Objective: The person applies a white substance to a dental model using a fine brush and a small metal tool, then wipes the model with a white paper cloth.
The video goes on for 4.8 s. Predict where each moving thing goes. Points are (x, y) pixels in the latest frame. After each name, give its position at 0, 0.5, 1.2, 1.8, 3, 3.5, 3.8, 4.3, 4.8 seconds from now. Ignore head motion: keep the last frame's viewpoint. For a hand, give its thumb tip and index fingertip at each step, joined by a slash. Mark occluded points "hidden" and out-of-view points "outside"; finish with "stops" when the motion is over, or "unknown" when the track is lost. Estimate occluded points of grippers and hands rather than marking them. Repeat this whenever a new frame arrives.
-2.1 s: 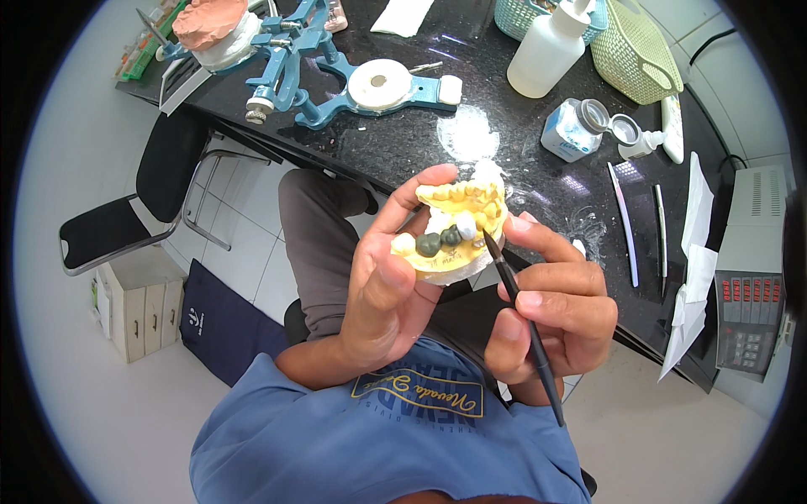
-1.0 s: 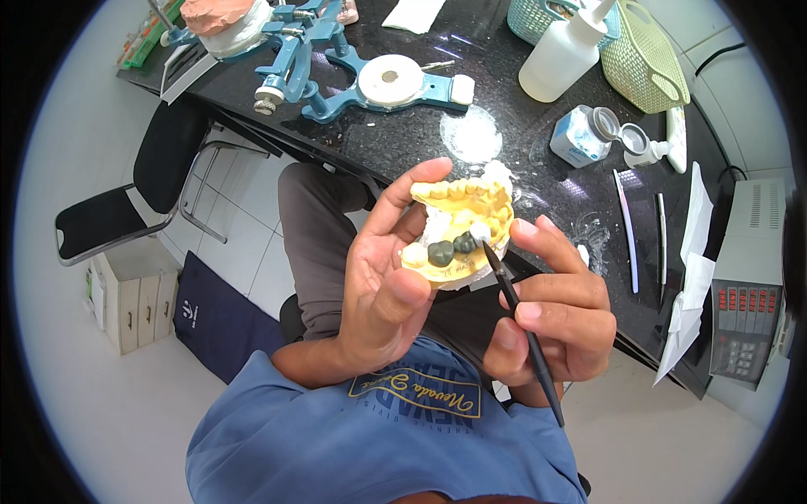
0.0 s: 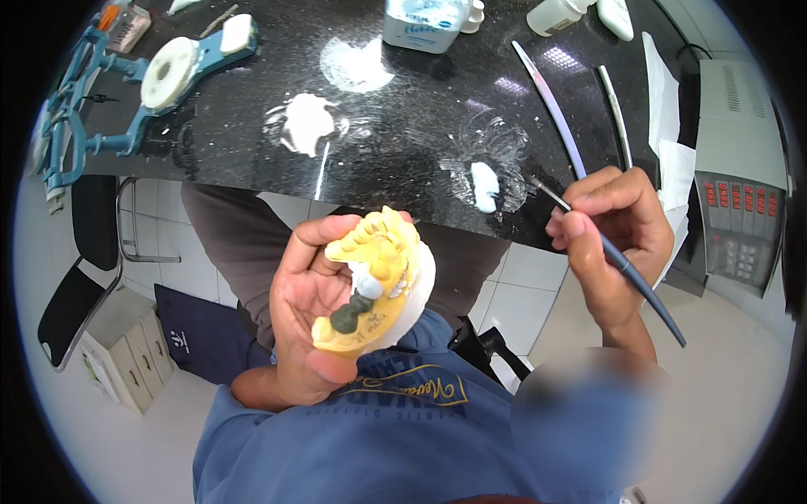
yellow dental model: (380, 278) (399, 284) (398, 275) (408, 265) stops
fine dark-handled brush: (610, 251) (578, 253) (577, 255) (530, 293) (507, 315) stops
left hand: (320, 376)/(354, 203) (386, 361)/(350, 219) (386, 343)/(355, 225) (399, 344)/(365, 215) (432, 341)/(380, 216) stops
right hand: (561, 220)/(577, 201) (537, 227)/(557, 217) (534, 231)/(554, 221) (490, 315)/(523, 282) (479, 328)/(506, 305) (480, 326)/(505, 305) (478, 326)/(504, 300) (485, 327)/(509, 304) (478, 330)/(504, 304)

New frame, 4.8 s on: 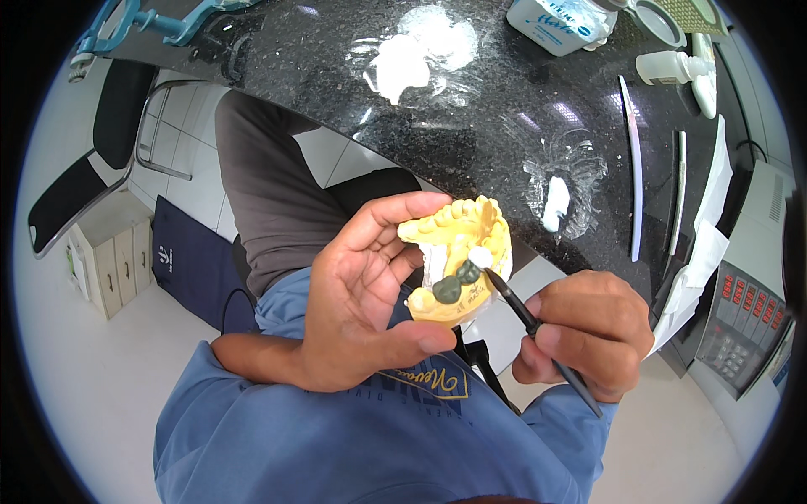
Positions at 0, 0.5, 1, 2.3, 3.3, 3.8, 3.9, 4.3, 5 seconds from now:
fine dark-handled brush: (543, 339) (539, 337) (545, 337) (533, 334) (625, 297) (625, 293) (624, 293) (633, 299) (544, 343)
right hand: (510, 351)/(546, 333) (508, 351)/(540, 331) (512, 344)/(546, 329) (504, 346)/(536, 328) (589, 262)/(614, 254) (588, 257)/(611, 246) (585, 259)/(608, 248) (594, 267)/(618, 253) (511, 336)/(556, 341)

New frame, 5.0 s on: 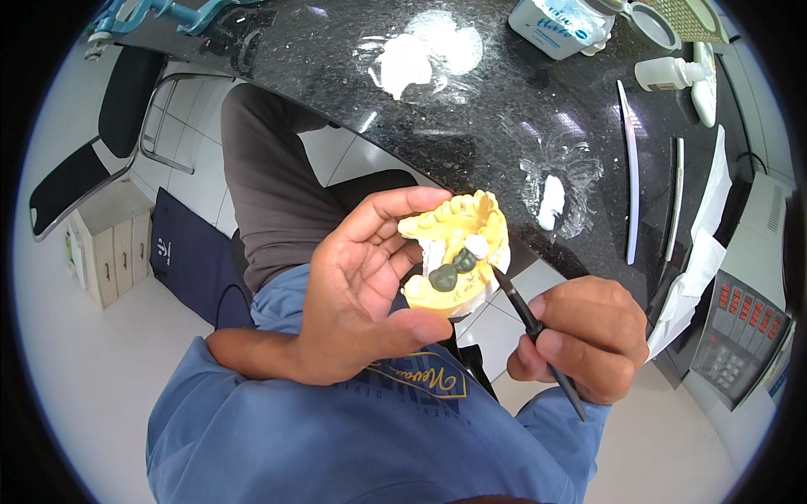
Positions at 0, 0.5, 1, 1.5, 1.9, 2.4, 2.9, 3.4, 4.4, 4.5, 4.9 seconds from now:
right hand: (505, 332)/(551, 337) (500, 335)/(539, 329) (498, 338)/(538, 328) (498, 336)/(535, 329) (500, 336)/(537, 329) (501, 335)/(539, 328) (499, 335)/(536, 328) (499, 335)/(542, 326) (498, 340)/(534, 326) stops

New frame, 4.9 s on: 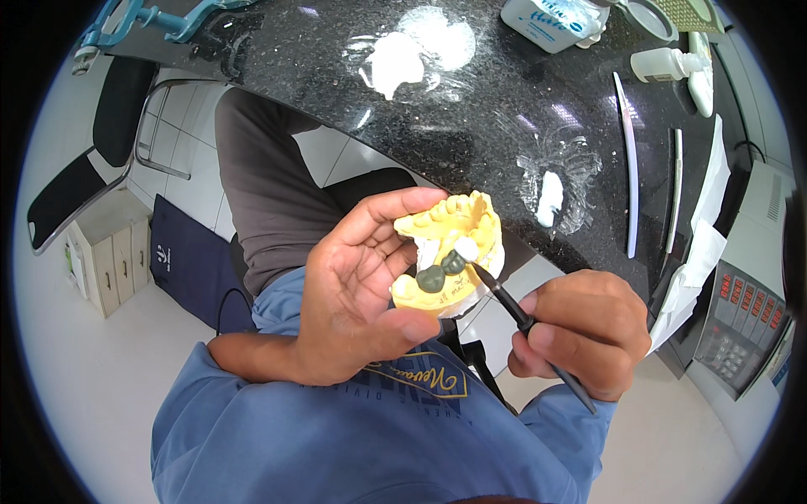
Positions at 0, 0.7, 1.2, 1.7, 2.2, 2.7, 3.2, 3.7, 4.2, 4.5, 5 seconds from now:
yellow dental model: (453, 253) (337, 250) (235, 156) (188, 119) (199, 110) (202, 110) (214, 109) (215, 118) stops
fine dark-handled brush: (533, 331) hidden hidden hidden hidden outside (279, 195) (271, 201) (261, 190) (264, 190) (255, 190)
left hand: (428, 332)/(423, 188) (267, 329)/(346, 151) (157, 233)/(269, 95) (115, 184)/(234, 75) (117, 159)/(256, 68) (111, 158)/(255, 67) (123, 170)/(251, 71) (161, 180)/(232, 81) stops

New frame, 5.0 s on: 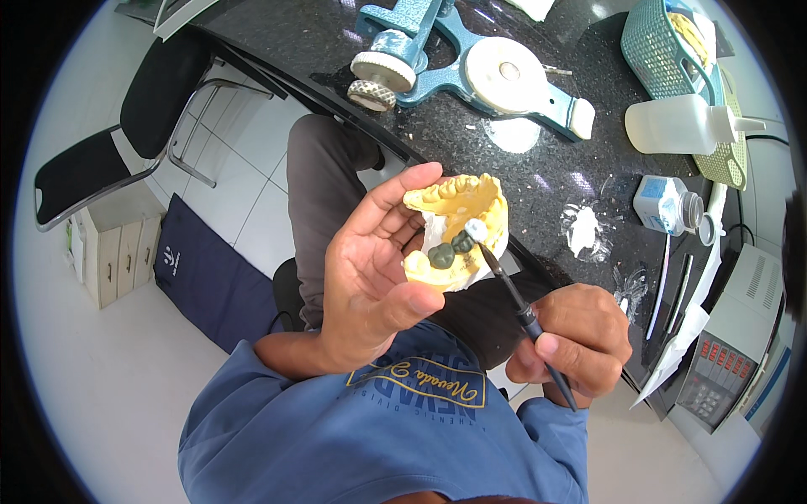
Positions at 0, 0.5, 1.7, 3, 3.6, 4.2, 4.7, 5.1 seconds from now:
yellow dental model: (460, 232) hidden hidden hidden (441, 231) (440, 231) (502, 306) (549, 345)
fine dark-handled brush: (530, 323) (529, 320) (528, 319) hidden (524, 317) (518, 319) (700, 333) (648, 364)

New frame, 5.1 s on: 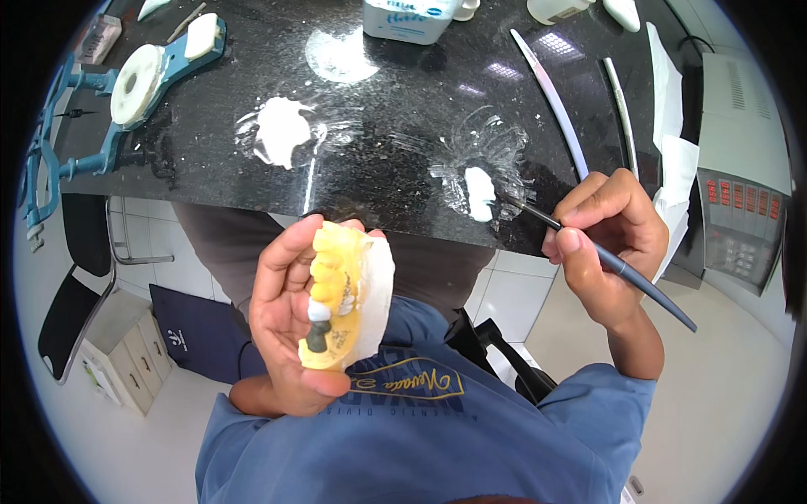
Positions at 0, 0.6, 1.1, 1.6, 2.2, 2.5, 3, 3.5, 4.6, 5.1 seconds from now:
yellow dental model: (344, 295) (360, 295) (361, 290) (381, 279) (390, 272) stops
fine dark-handled brush: (600, 253) (594, 253) (593, 251) (601, 260) (489, 329) (483, 330) (485, 330) (481, 331) (486, 328) (478, 328)
left hand: (334, 396)/(305, 215) (357, 386)/(305, 224) (359, 371)/(306, 226) (377, 365)/(323, 221) (413, 351)/(340, 219) (413, 352)/(338, 219) (413, 352)/(335, 218) (412, 355)/(335, 219) (411, 354)/(332, 218) (404, 351)/(326, 216)
right hand: (557, 237)/(573, 222) (549, 232)/(569, 216) (549, 232)/(569, 216) (558, 272)/(584, 238) (460, 341)/(491, 320) (452, 335)/(482, 321) (458, 339)/(487, 322) (456, 351)/(485, 322) (459, 351)/(489, 322) (453, 346)/(481, 320)

